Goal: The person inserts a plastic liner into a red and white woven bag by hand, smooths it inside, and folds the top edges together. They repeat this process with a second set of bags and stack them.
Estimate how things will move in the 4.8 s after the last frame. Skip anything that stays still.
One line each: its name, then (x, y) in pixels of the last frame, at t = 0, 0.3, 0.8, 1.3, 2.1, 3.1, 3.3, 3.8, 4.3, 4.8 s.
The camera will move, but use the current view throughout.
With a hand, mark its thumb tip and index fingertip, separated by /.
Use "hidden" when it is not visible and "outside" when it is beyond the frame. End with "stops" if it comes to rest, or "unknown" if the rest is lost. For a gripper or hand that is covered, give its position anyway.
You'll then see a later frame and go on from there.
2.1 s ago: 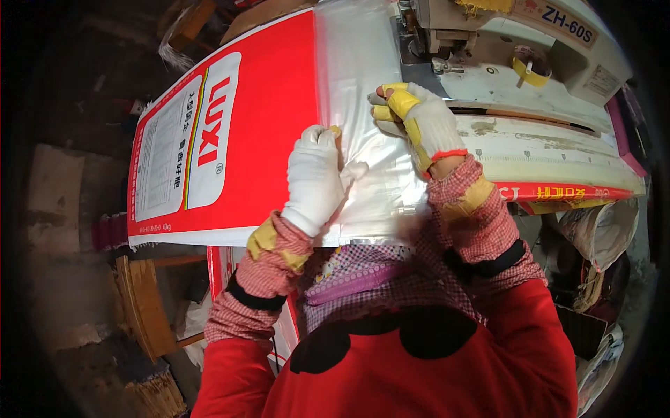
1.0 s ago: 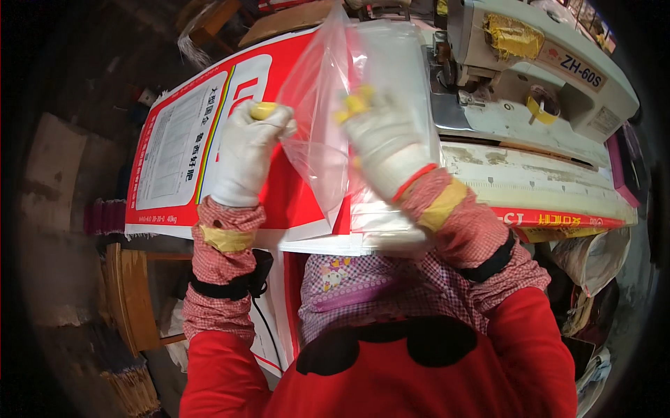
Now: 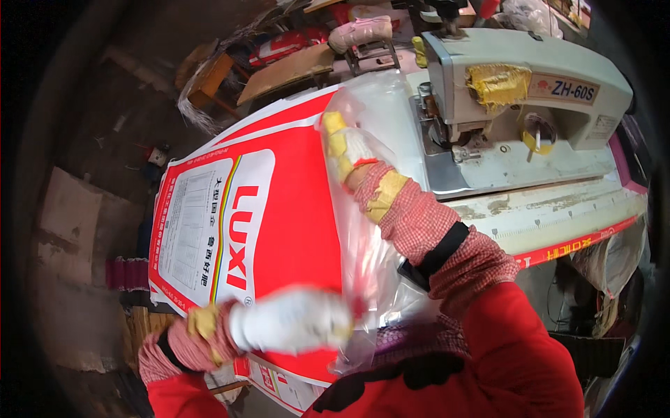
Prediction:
red and white LUXI woven bag with plastic liner: (267, 225) (277, 241) (282, 239) (272, 237) (264, 285) (363, 263) (355, 263) (348, 242) (373, 222) (356, 193)
left hand: (338, 336)/(339, 330) (349, 99)/(353, 84) (332, 98)/(332, 93) outside (312, 26)/(304, 33) (412, 124)/(418, 123) (412, 118)/(418, 119) (391, 88)/(395, 85) (442, 130)/(443, 116) (330, 313)/(335, 305)
right hand: (330, 130)/(331, 126) (318, 168)/(317, 163) (315, 200)/(302, 190) (344, 307)/(333, 292) (422, 262)/(422, 233) (486, 299)/(477, 286) (486, 310)/(481, 286) (458, 270)/(457, 254) (448, 181)/(448, 177) (442, 185)/(429, 175)

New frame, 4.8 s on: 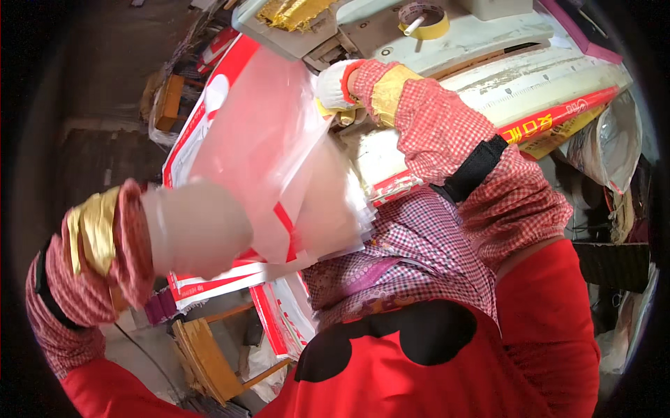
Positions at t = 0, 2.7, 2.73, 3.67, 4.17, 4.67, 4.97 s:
red and white LUXI woven bag with plastic liner: (236, 162) (222, 132) (222, 126) (169, 184) (212, 222) (229, 329) (284, 345)
left hand: (228, 263)/(240, 256) (348, 213)/(331, 210) (360, 212)/(342, 210) (115, 247)/(99, 237) (212, 309)/(214, 295) (300, 377)/(304, 372) (364, 380)/(366, 380)
right hand: (342, 117)/(329, 113) (334, 121)/(338, 118) (337, 119)/(341, 115) (234, 216)/(233, 207) (283, 303)/(281, 297) (258, 269)/(261, 254) (299, 271)/(295, 265)

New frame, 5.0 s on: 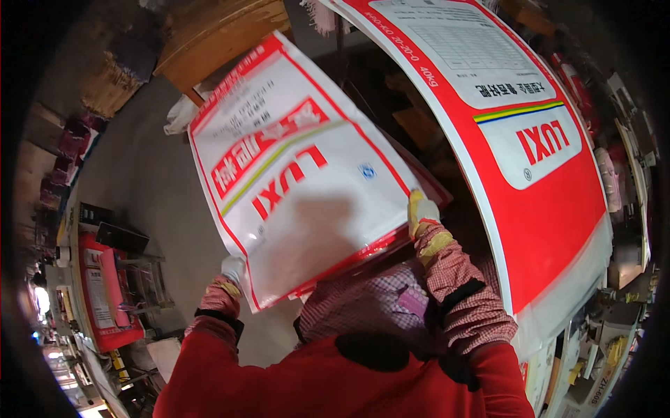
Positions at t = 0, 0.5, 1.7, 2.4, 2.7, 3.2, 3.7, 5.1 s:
red and white LUXI woven bag with plastic liner: (293, 167) (327, 169) (428, 319) stops
red and white LUXI woven bag with plastic liner: (523, 136) (523, 136) (531, 179) (523, 166) (519, 159) (505, 153) (480, 156) (480, 137)
left hand: (243, 260)/(242, 259) (266, 247)/(263, 248) (519, 318)/(527, 309) (552, 295)/(554, 280) (588, 239)/(582, 235) (466, 322)/(469, 320) (605, 265)/(621, 276) (630, 221)/(631, 213)
right hand: (411, 204)/(415, 195) (428, 184)/(425, 184) (556, 336)/(544, 324) (558, 277)/(547, 277) (551, 287)/(554, 290) (556, 234)/(556, 227) (570, 244)/(583, 233) (512, 230)/(520, 208)

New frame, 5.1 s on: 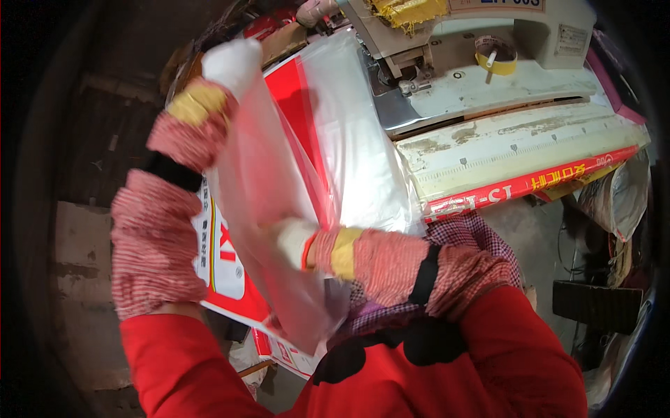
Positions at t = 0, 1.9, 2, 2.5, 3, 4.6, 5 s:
red and white LUXI woven bag with plastic liner: (246, 225) (329, 218) (327, 222) (331, 225) (298, 159) (297, 123) (311, 148)
left hand: (252, 60)/(247, 59) (358, 71)/(361, 67) (361, 67)/(367, 63) (364, 87)/(370, 85) (319, 11)/(309, 12) (316, 273)/(308, 242) (409, 295)/(401, 290)
right hand: (273, 249)/(262, 233) (474, 235)/(468, 226) (474, 237)/(466, 217) (463, 249)/(461, 225) (387, 113)/(385, 107) (385, 139)/(391, 138) (382, 111)/(387, 127)

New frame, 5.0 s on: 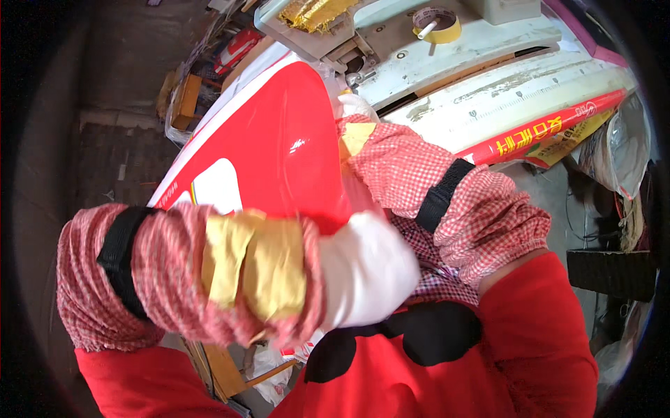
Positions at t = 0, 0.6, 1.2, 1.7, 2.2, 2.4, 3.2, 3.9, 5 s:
red and white LUXI woven bag with plastic liner: (267, 162) (233, 153) (250, 107) (235, 127) (213, 122) (188, 144) (210, 206) (237, 254) (232, 244)
left hand: (357, 278)/(350, 275) (289, 253)/(274, 250) (300, 182)/(303, 178) (347, 230)/(350, 218) (297, 93)/(299, 91) (244, 174)/(248, 172) (222, 289)/(230, 278) (222, 348)/(227, 345) (185, 274)/(178, 274)
right hand: (327, 113)/(335, 126) (328, 150)/(327, 149) (333, 167)/(331, 161) (344, 140)/(349, 136) (326, 127)/(322, 103) (311, 144)/(299, 113) (252, 291)/(253, 286) (288, 166)/(284, 150) (315, 194)/(322, 191)

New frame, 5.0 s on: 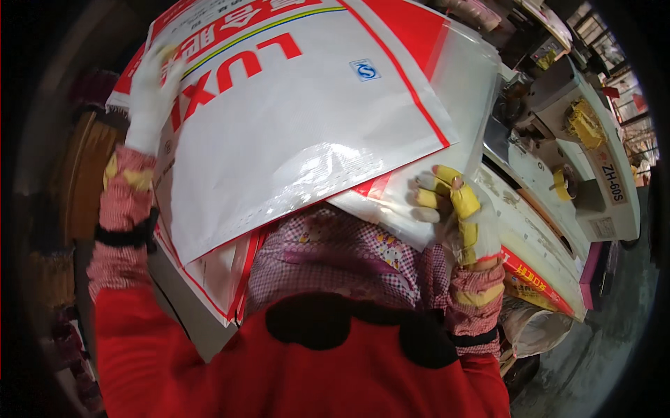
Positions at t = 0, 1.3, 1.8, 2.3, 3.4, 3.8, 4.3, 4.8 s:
red and white LUXI woven bag with plastic liner: (283, 89) (181, 233) (198, 212) (264, 267) stops
red and white LUXI woven bag with plastic liner: (414, 42) (414, 42) (414, 42) (414, 42) (334, 69) (329, 54) (324, 51) (284, 87)
left hand: (181, 55)/(171, 45) (232, 323)/(236, 323) (233, 306)/(233, 311) (198, 261)/(188, 257) (420, 116)/(404, 132) (394, 70)/(386, 77) (318, 238)/(318, 234) (458, 34)/(478, 29)
right hand: (453, 178)/(435, 170) (285, 177)/(286, 170) (294, 159)/(292, 153) (313, 251)/(308, 236) (392, 148)/(394, 152) (408, 139)/(416, 130) (407, 49)/(402, 45) (365, 67)/(372, 40)

